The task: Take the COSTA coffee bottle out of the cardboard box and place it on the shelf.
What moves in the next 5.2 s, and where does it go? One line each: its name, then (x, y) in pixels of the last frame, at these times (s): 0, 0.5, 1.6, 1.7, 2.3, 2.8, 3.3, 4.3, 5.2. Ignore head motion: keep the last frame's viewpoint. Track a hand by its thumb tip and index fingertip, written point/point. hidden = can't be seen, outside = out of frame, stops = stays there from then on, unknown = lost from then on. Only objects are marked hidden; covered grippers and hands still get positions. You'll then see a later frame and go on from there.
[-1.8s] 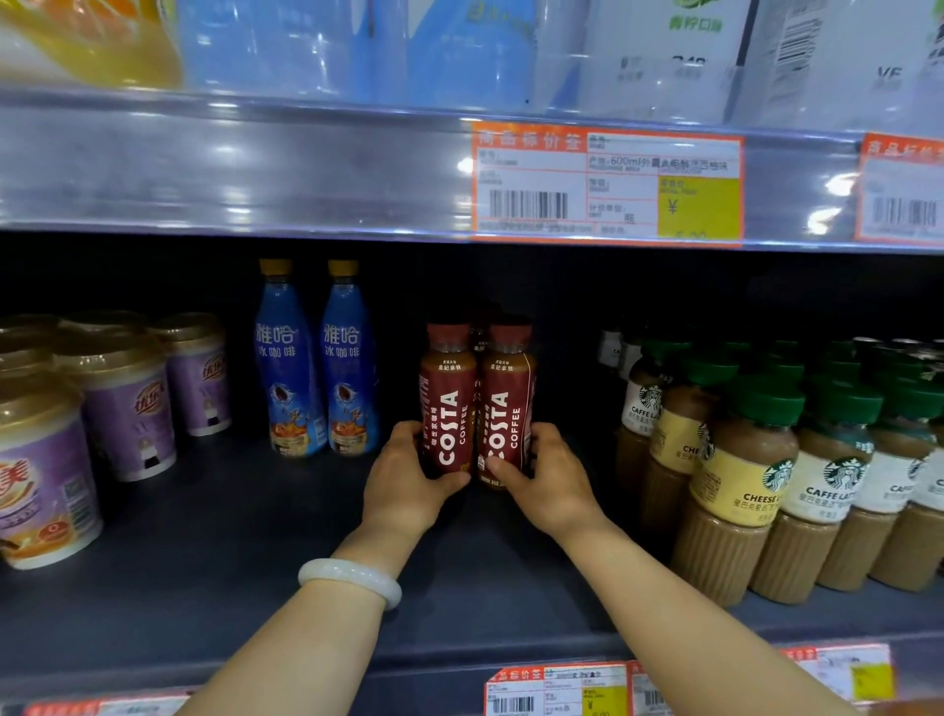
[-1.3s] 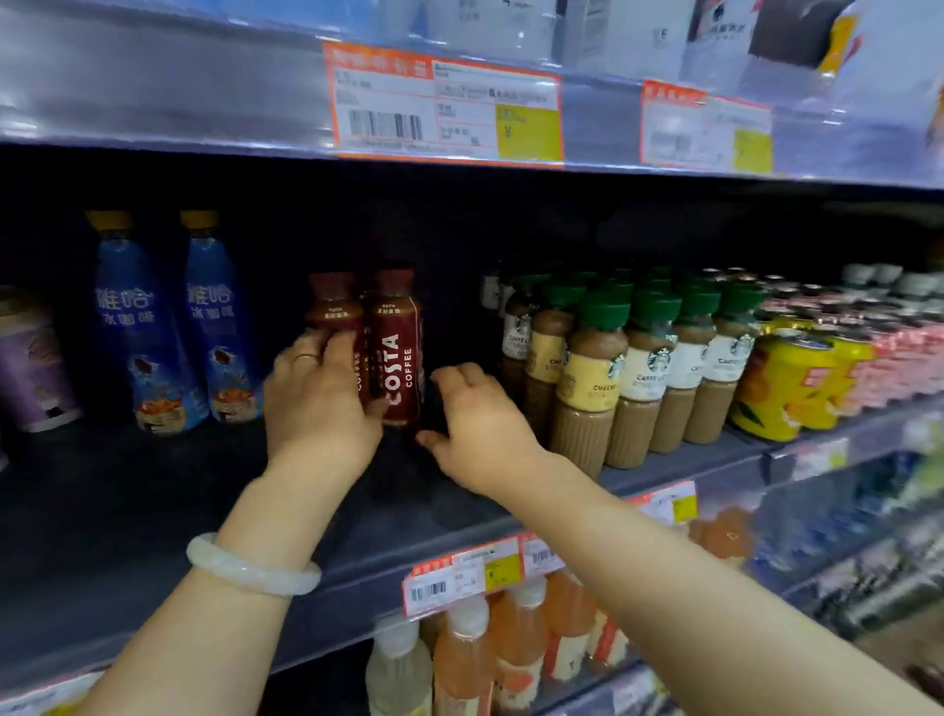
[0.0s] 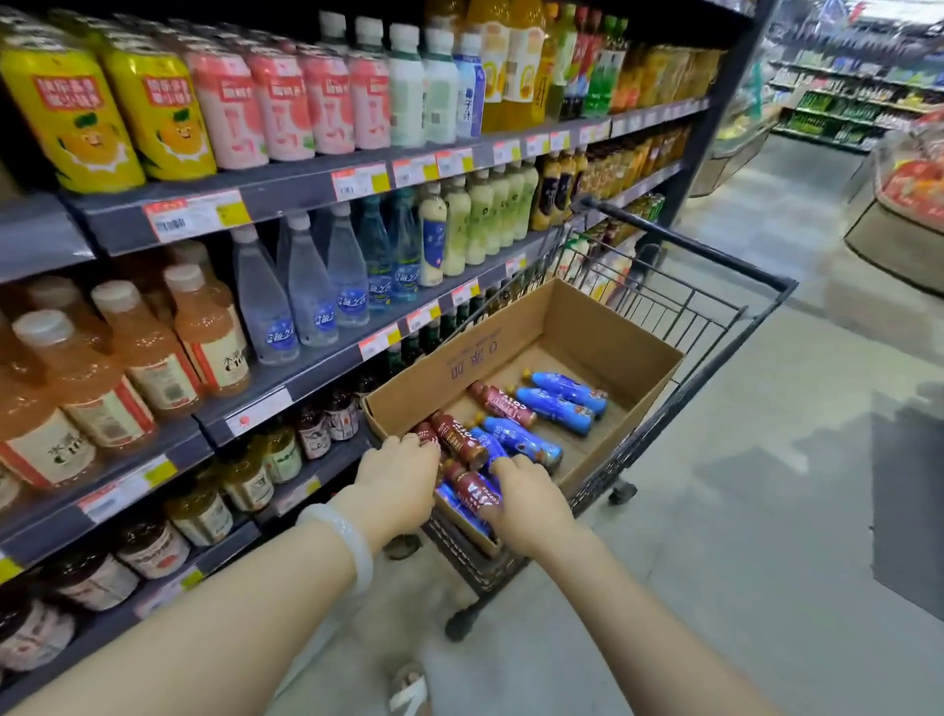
red COSTA coffee bottle: (425, 437) (425, 437) (425, 442) (430, 441) (436, 390) (143, 551) hidden hidden outside
red COSTA coffee bottle: (459, 438) (459, 438) (487, 431) (496, 428) (480, 371) (227, 475) outside outside outside
left hand: (427, 487)/(426, 458) (443, 420)/(432, 401) (452, 454)/(426, 453) (452, 451)/(432, 453) (463, 386)/(432, 393) (211, 537)/(100, 540) unknown
right hand: (481, 499)/(495, 467) (486, 436)/(494, 422) (485, 438)/(487, 433) (494, 437)/(497, 426) (474, 385)/(477, 364) (206, 525)/(218, 444) unknown

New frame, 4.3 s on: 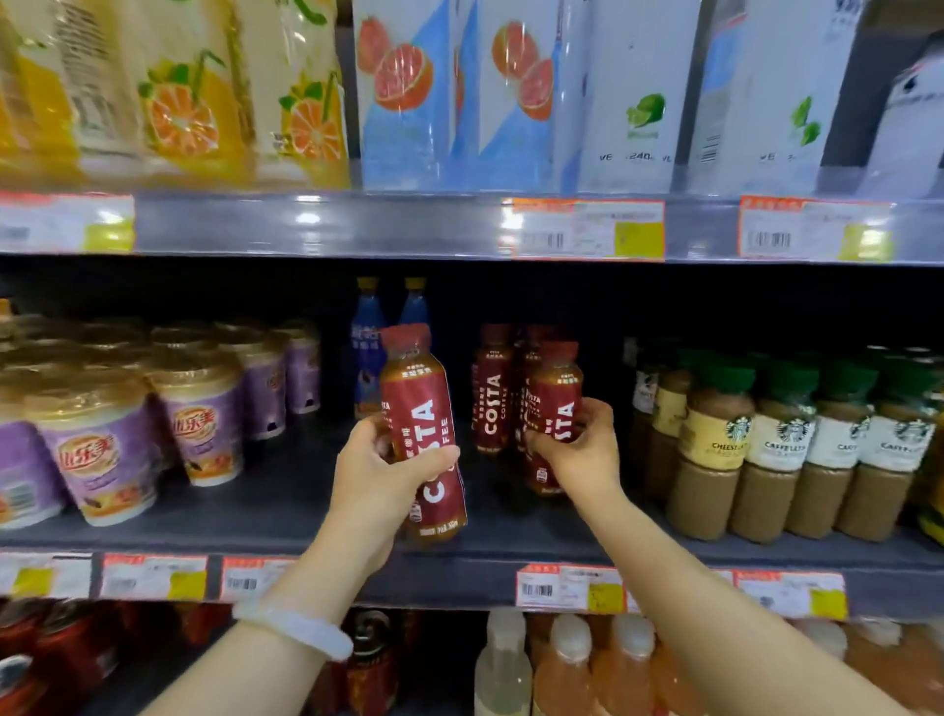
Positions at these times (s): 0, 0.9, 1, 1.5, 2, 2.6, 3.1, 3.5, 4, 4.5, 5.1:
red COSTA coffee bottle: (422, 434) (493, 410) stops
red COSTA coffee bottle: (553, 418) (550, 414) (550, 412) (550, 409) (549, 408) (549, 408) (542, 403) stops
left hand: (457, 450)/(418, 413) (517, 448)/(483, 397) (510, 471)/(473, 413) (511, 468)/(479, 425) (512, 470)/(478, 424) (513, 471)/(461, 410) (641, 596)/(657, 517) outside outside outside outside
right hand: (524, 436)/(569, 403) (514, 454)/(558, 416) (518, 459)/(558, 414) (525, 456)/(561, 414) (518, 459)/(559, 416) (517, 468)/(566, 414) (692, 560)/(695, 489) outside unknown

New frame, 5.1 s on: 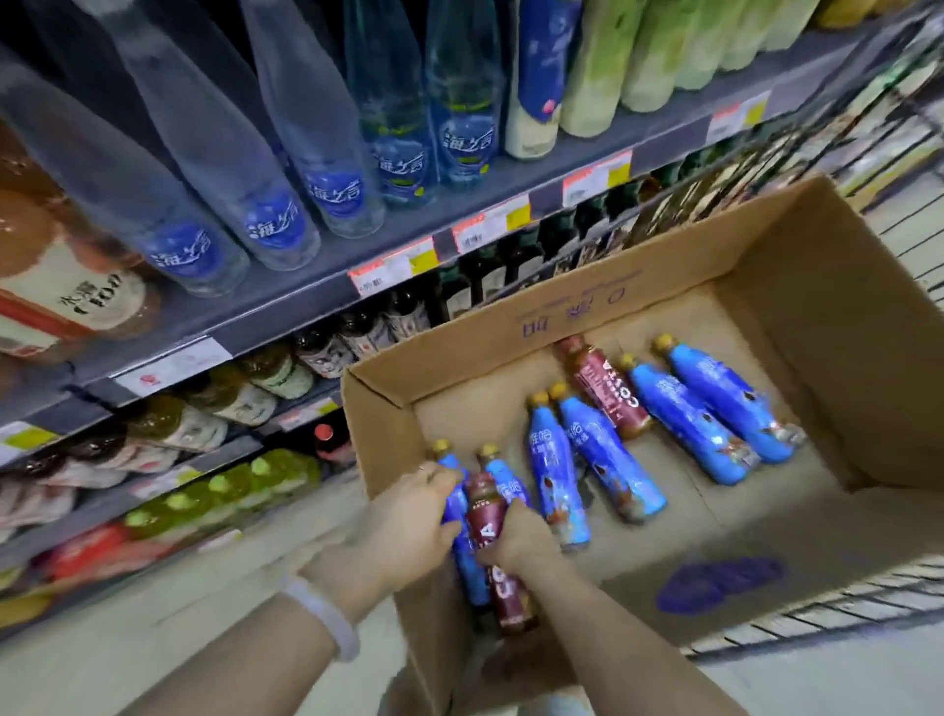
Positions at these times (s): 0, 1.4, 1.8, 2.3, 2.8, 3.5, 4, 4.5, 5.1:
red COSTA coffee bottle: (499, 552) (500, 429) (419, 520) outside hidden hidden hidden hidden hidden
red COSTA coffee bottle: (605, 387) (611, 377) (512, 448) outside hidden hidden hidden hidden hidden
left hand: (462, 509)/(465, 456) (543, 453)/(506, 433) (486, 561)/(431, 517) outside unknown
right hand: (472, 553)/(507, 516) (597, 407)/(620, 372) (481, 447)/(488, 426) outside unknown

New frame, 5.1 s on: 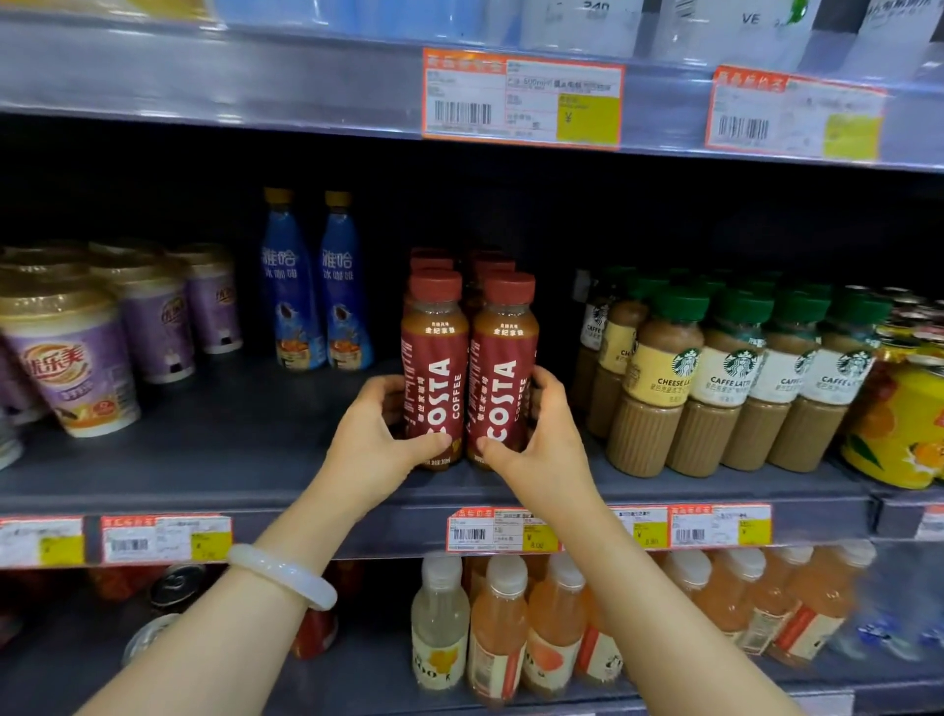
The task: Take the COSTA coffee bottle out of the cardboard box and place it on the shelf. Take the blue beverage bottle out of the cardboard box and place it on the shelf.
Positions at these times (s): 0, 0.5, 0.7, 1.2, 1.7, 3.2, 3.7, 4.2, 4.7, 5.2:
left hand: (452, 439)/(415, 376) (452, 434)/(417, 372) (452, 433)/(417, 371) (479, 458)/(462, 382) outside/(745, 671) outside outside outside outside outside
right hand: (470, 437)/(516, 361) (474, 435)/(519, 361) (474, 435)/(521, 361) (534, 458)/(555, 407) outside outside outside outside outside outside

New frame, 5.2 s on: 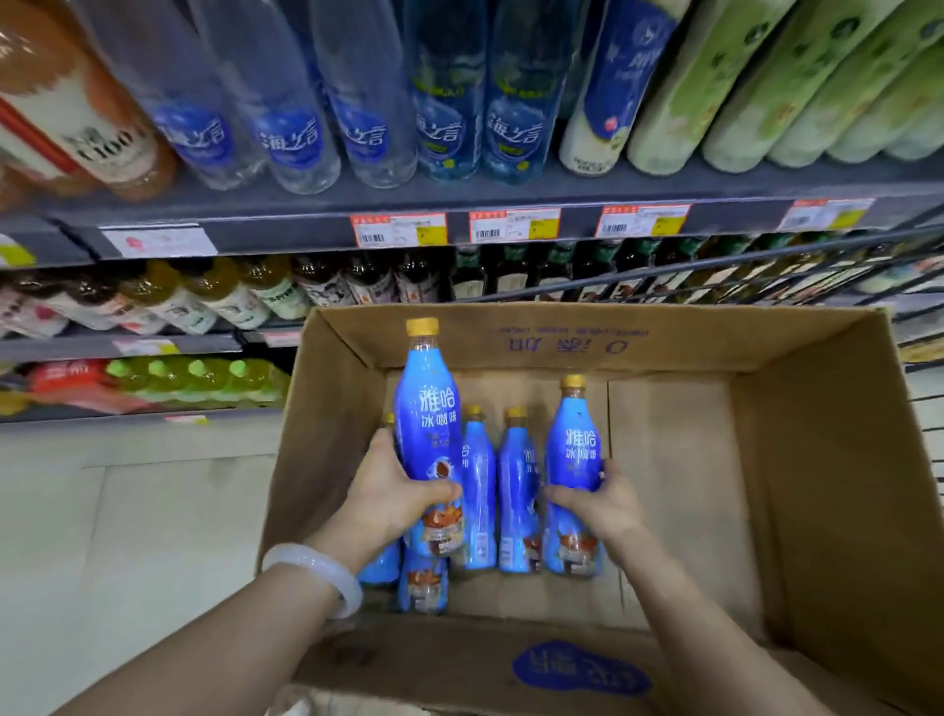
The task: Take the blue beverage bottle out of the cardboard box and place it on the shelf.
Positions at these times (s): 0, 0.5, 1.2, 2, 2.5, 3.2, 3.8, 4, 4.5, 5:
blue iced coffee bottle: (431, 437) outside hidden hidden hidden hidden hidden hidden hidden hidden
blue iced coffee bottle: (572, 475) (42, 501) hidden hidden hidden hidden hidden hidden hidden hidden
left hand: (464, 495)/(424, 446) (4, 626)/outside unknown
right hand: (544, 494)/(572, 471) (67, 537)/(137, 427) unknown

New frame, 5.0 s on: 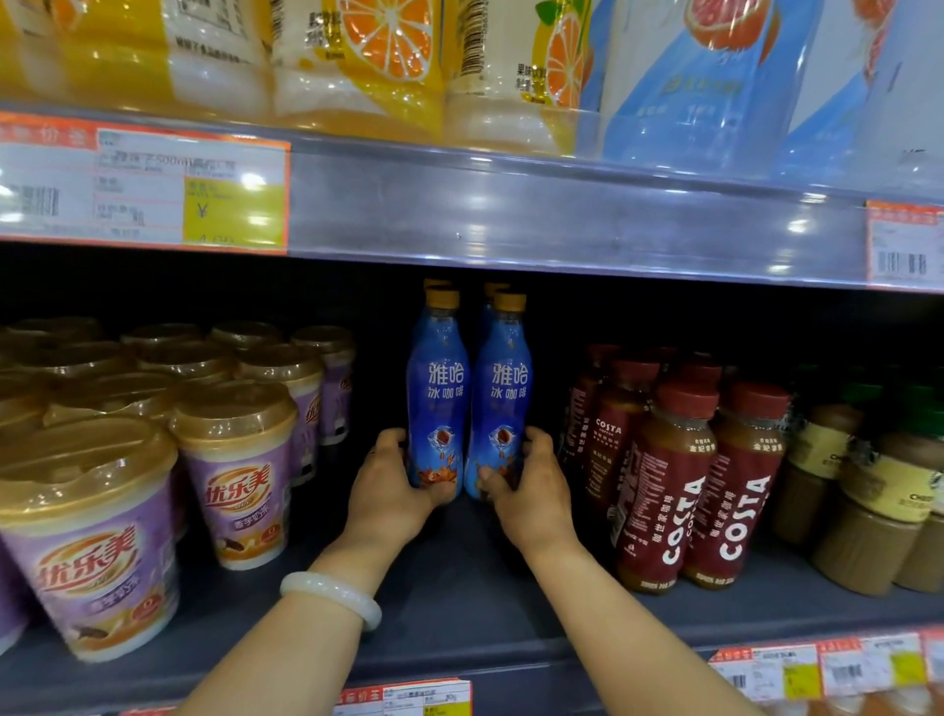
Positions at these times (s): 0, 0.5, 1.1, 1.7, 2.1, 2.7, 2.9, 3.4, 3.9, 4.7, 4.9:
blue iced coffee bottle: (437, 394) (437, 389) (525, 451) hidden hidden hidden hidden hidden hidden hidden hidden
blue iced coffee bottle: (500, 397) (497, 394) (593, 447) hidden hidden hidden hidden hidden hidden hidden hidden
left hand: (457, 489)/(414, 431) (457, 483)/(393, 423) (784, 712)/(740, 598) outside outside outside outside outside outside outside outside
right hand: (480, 470)/(514, 426) (485, 467)/(535, 419) outside/(764, 617) unknown

